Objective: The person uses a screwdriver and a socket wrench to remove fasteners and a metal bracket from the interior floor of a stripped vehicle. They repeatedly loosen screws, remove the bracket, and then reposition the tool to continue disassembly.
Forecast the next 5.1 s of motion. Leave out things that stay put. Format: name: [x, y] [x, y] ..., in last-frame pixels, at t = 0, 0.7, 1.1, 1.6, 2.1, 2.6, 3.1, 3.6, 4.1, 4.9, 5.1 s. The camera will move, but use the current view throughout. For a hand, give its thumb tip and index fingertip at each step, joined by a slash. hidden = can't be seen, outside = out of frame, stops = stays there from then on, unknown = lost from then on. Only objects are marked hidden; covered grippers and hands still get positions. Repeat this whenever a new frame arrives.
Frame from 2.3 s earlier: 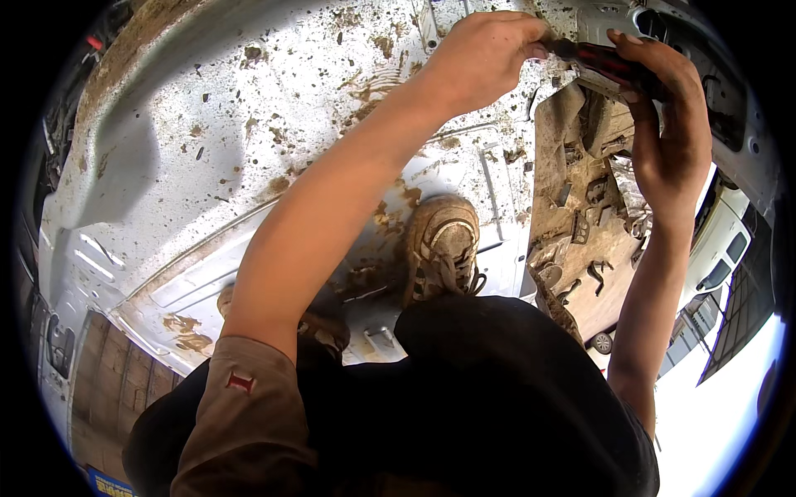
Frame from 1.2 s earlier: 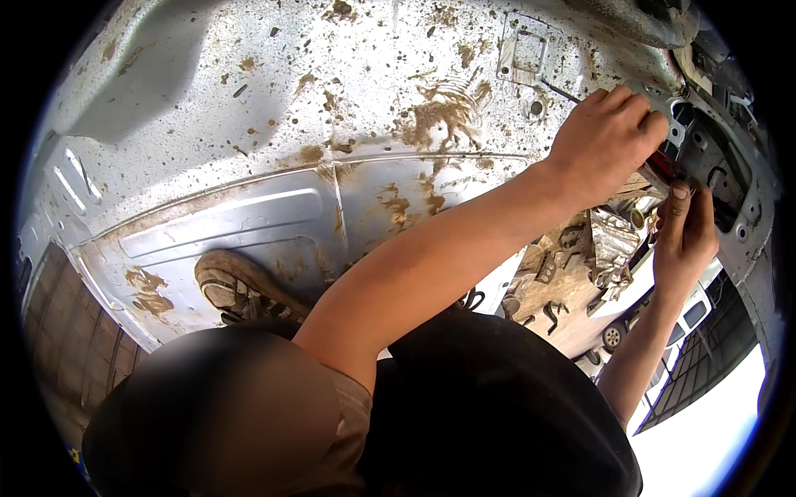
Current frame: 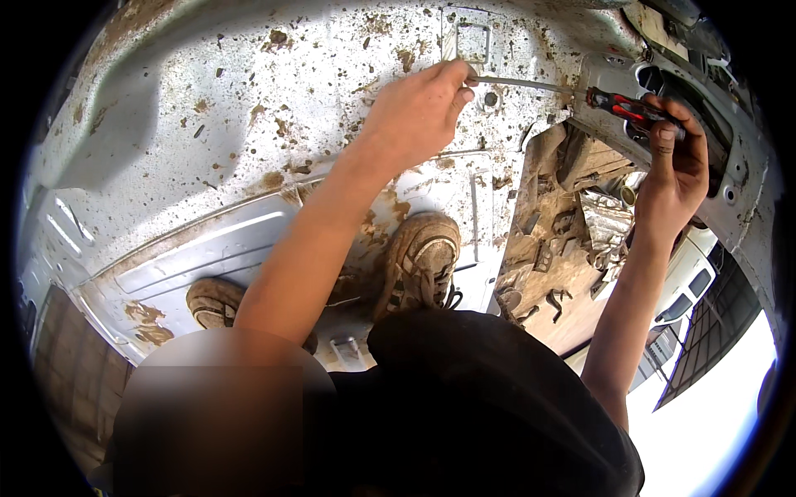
red and black screwdriver: [593, 97] [573, 58] [556, 64] [528, 95] [498, 87] [504, 86] [480, 82] [471, 92] [492, 85] [572, 126] [583, 125]
left hand: [469, 92]/[463, 83] [463, 68]/[477, 68] [464, 70]/[473, 72] [446, 74]/[472, 80] [434, 76]/[455, 75] [437, 82]/[448, 75] [440, 82]/[446, 78] [449, 87]/[449, 76] [467, 105]/[488, 76] [542, 132]/[578, 94] [552, 122]/[570, 103]
right hand: [662, 120]/[667, 101] [608, 60]/[612, 33] [600, 72]/[610, 53] [599, 108]/[581, 96] [580, 87]/[543, 128] [524, 83]/[528, 95] [545, 120]/[518, 136] [510, 146]/[498, 143] [519, 131]/[510, 121] [592, 150]/[606, 121] [587, 146]/[618, 114]

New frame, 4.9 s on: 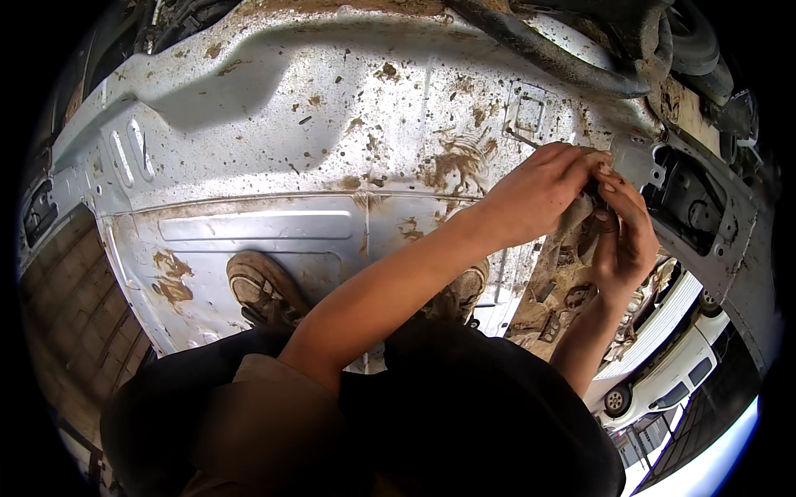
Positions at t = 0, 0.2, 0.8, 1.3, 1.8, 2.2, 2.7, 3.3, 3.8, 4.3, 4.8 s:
red and black screwdriver: [590, 185] [598, 185] [582, 195] [583, 150] [586, 154] [585, 155] [562, 173] [572, 180] [588, 190] [561, 178] [494, 153]
left hand: [568, 190]/[598, 163] [577, 183]/[592, 170] [521, 167]/[535, 163] [523, 146]/[527, 144] [513, 140]/[518, 142] [510, 139]/[518, 141] [510, 142]/[515, 142] [560, 183]/[580, 164] [563, 192]/[595, 169] [537, 177]/[547, 151] [489, 151]/[491, 143]
right hand: [601, 203]/[612, 180] [598, 200]/[622, 177] [615, 222]/[631, 212] [633, 161]/[642, 146] [620, 166]/[642, 161] [618, 170]/[641, 163] [590, 202]/[601, 180] [570, 208]/[593, 186] [593, 210]/[599, 199] [561, 186]/[574, 161] [533, 167]/[531, 167]

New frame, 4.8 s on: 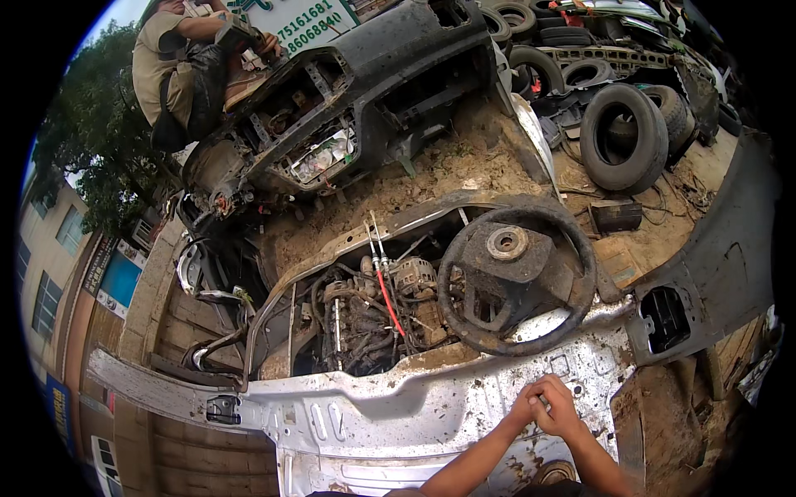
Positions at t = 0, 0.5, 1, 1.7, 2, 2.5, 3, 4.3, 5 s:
red and black screwdriver: [542, 399] [534, 398] [552, 385] [545, 389] [545, 390] [528, 413] [534, 397] [516, 389] [554, 380]
left hand: [554, 396]/[556, 391] [557, 397]/[557, 393] [549, 395]/[547, 392] [545, 397]/[551, 389] [549, 391]/[549, 383] [529, 392]/[529, 385] [537, 392]/[532, 389] [533, 400]/[525, 386] [552, 389]/[548, 378]
right hand: [539, 398]/[543, 398] [527, 400]/[528, 399] [544, 384]/[544, 388] [535, 399]/[534, 402] [539, 391]/[541, 388] [515, 416]/[533, 414] [535, 409]/[541, 399] [531, 396]/[532, 382] [528, 401]/[535, 383]

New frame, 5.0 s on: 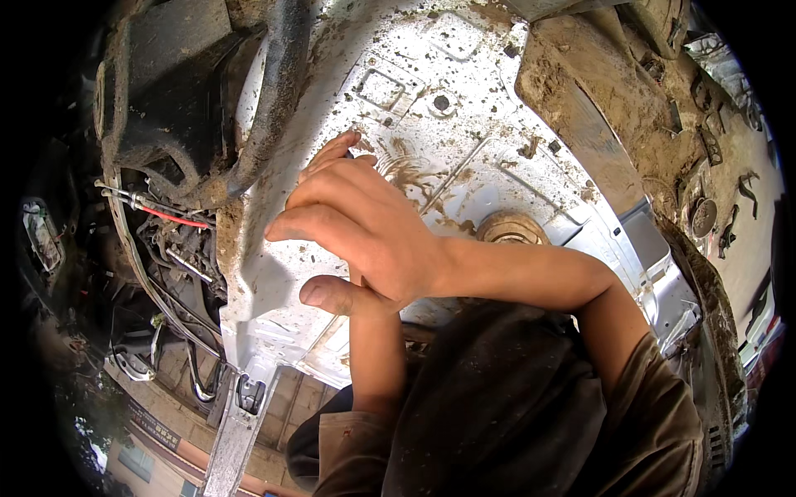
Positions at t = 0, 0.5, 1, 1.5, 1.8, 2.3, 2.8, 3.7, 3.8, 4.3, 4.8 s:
red and black screwdriver: [348, 155] [286, 212] [282, 225] [294, 217] [287, 214] [283, 206] [288, 206] [293, 204] [293, 204] [293, 205] [306, 184]
left hand: [358, 173]/[335, 161] [294, 193]/[287, 187] [281, 209]/[282, 201] [298, 201]/[292, 197] [293, 197]/[288, 197] [288, 197]/[284, 196] [297, 208]/[292, 201] [303, 201]/[297, 196] [306, 201]/[298, 195] [304, 200]/[297, 195] [322, 188]/[310, 181]
right hand: [292, 298]/[284, 240] [376, 148]/[383, 129] [380, 127]/[389, 119] [389, 111]/[375, 120] [391, 103]/[424, 96] [393, 106]/[385, 116] [395, 106]/[420, 102] [389, 108]/[413, 106] [392, 112]/[412, 97] [392, 95]/[391, 119] [394, 112]/[401, 97]

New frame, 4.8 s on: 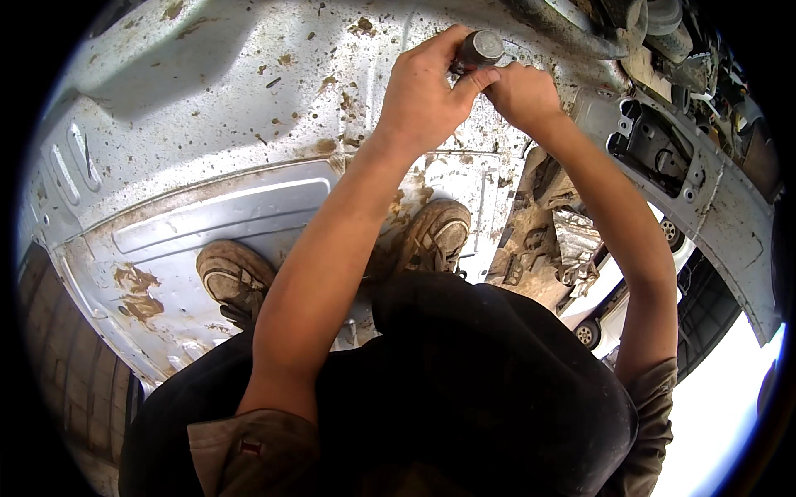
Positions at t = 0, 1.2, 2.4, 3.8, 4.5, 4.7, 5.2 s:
red and black screwdriver: [479, 52] [481, 60] [542, 119] [533, 70] [545, 78] [531, 70] [550, 76]
left hand: [494, 74]/[480, 54] [523, 83]/[515, 63] [503, 71]/[507, 66] [471, 54]/[484, 52] [502, 68]/[512, 61] [484, 57]/[492, 50] [508, 61]/[524, 57]
right hand: [487, 89]/[495, 89] [555, 163]/[557, 159] [540, 156]/[571, 153] [611, 67]/[575, 88] [604, 95]/[579, 79] [631, 100]/[582, 88] [606, 88]/[589, 73]

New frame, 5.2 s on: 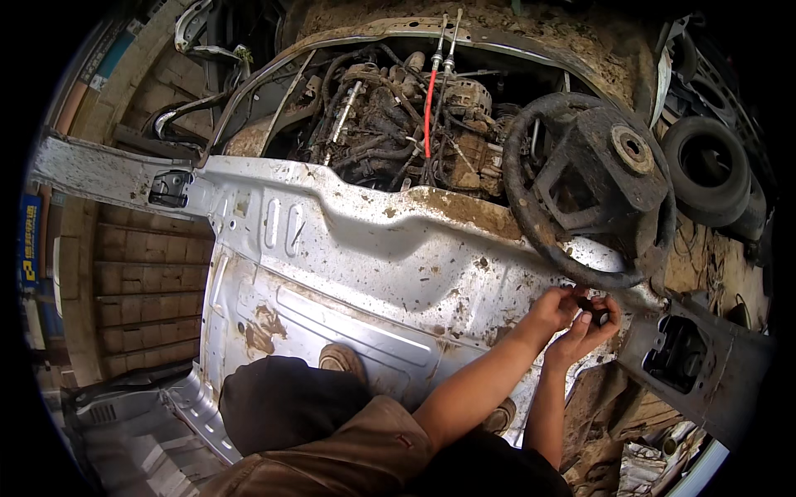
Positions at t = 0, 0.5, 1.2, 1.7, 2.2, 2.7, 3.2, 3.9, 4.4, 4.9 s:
red and black screwdriver: [588, 307] [583, 297] [599, 292] [599, 289] [564, 259] [594, 291] [594, 292] [598, 295] stops
left hand: [574, 296]/[587, 292] [576, 294]/[588, 292] [595, 294]/[602, 284] [592, 279]/[599, 273] [558, 248]/[563, 245] [589, 285]/[587, 278] [585, 281]/[587, 280] [587, 281]/[580, 280] stops
right hand: [602, 311]/[599, 302] [596, 309]/[596, 302] [621, 291]/[608, 303] [594, 302]/[602, 296] [555, 259]/[574, 256] [589, 293]/[616, 299] [582, 296]/[597, 291] [581, 305]/[593, 297] [598, 307]/[609, 304] [594, 299]/[623, 316]

